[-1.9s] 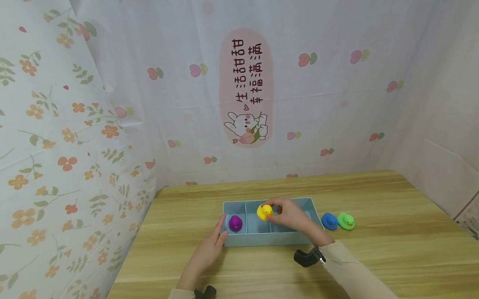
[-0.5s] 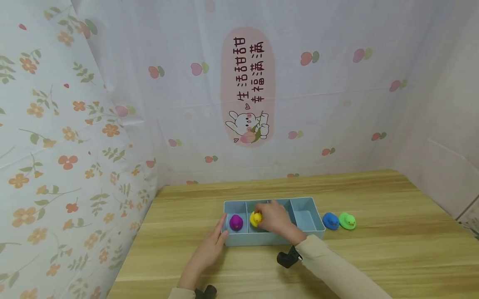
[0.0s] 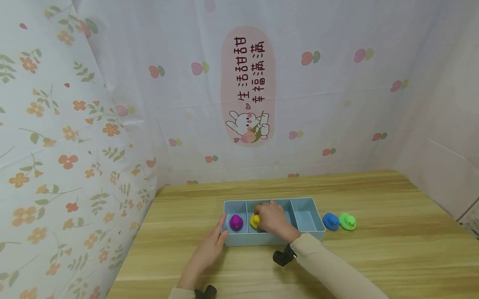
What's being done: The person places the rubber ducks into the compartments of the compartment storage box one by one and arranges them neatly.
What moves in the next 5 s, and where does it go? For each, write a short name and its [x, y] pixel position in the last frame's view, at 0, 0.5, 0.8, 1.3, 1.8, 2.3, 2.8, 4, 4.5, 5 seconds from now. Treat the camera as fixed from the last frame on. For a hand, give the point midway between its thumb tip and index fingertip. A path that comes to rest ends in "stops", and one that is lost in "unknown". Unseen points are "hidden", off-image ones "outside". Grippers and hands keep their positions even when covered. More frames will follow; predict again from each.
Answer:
right hand: [260, 222] [259, 223] [258, 225] [260, 222] [263, 216] [270, 215] [279, 216] [302, 212] [313, 210] [328, 211]

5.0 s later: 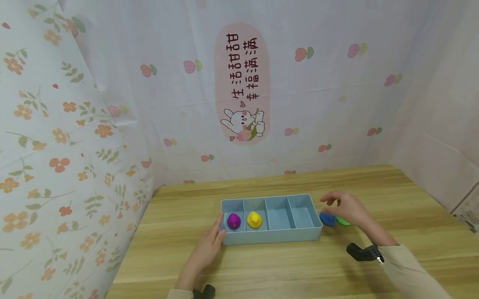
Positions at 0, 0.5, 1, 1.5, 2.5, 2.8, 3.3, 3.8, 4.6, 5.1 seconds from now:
green rubber duck: [343, 220] [343, 220] [343, 220] [343, 216] [343, 216] [343, 216] [345, 212] [343, 208] [336, 205] [328, 203]
right hand: [324, 207] [335, 208] [344, 212] [346, 217] [346, 219] [346, 218] [348, 215] [347, 210] [340, 206] [332, 205]

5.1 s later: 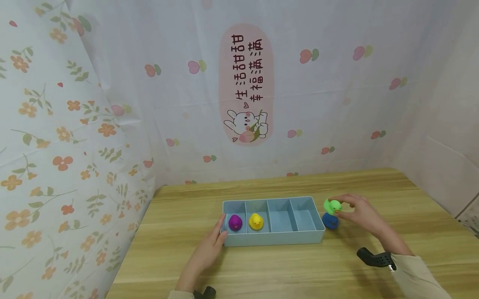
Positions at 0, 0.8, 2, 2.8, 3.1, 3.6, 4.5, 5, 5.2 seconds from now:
green rubber duck: [332, 206] [322, 206] [307, 203] [293, 209] [288, 210] [282, 213] [279, 220] stops
right hand: [335, 208] [324, 206] [311, 206] [295, 211] [290, 213] [285, 215] [282, 222] stops

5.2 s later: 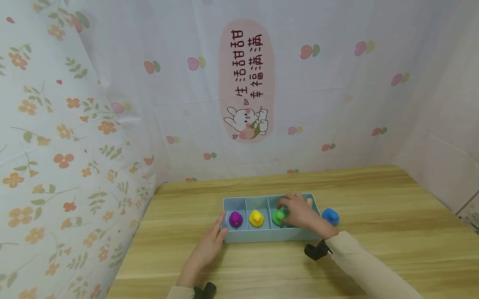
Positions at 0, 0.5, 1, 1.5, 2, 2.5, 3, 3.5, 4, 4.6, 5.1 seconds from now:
right hand: [282, 218] [283, 213] [290, 211] [302, 208] [313, 207] [325, 207] [331, 213] [333, 219] [332, 218] [334, 214] [335, 210]

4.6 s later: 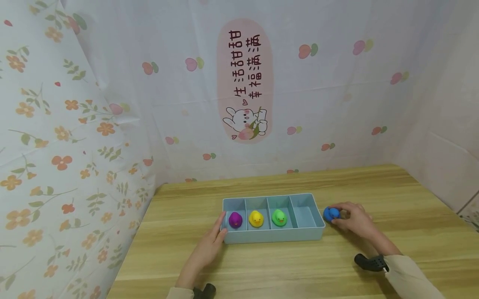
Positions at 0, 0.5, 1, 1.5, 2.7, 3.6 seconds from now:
blue rubber duck: [332, 214] [332, 209] [331, 205] [323, 201] [305, 209] [302, 216]
right hand: [334, 215] [335, 211] [333, 207] [326, 203] [307, 212] [306, 218]

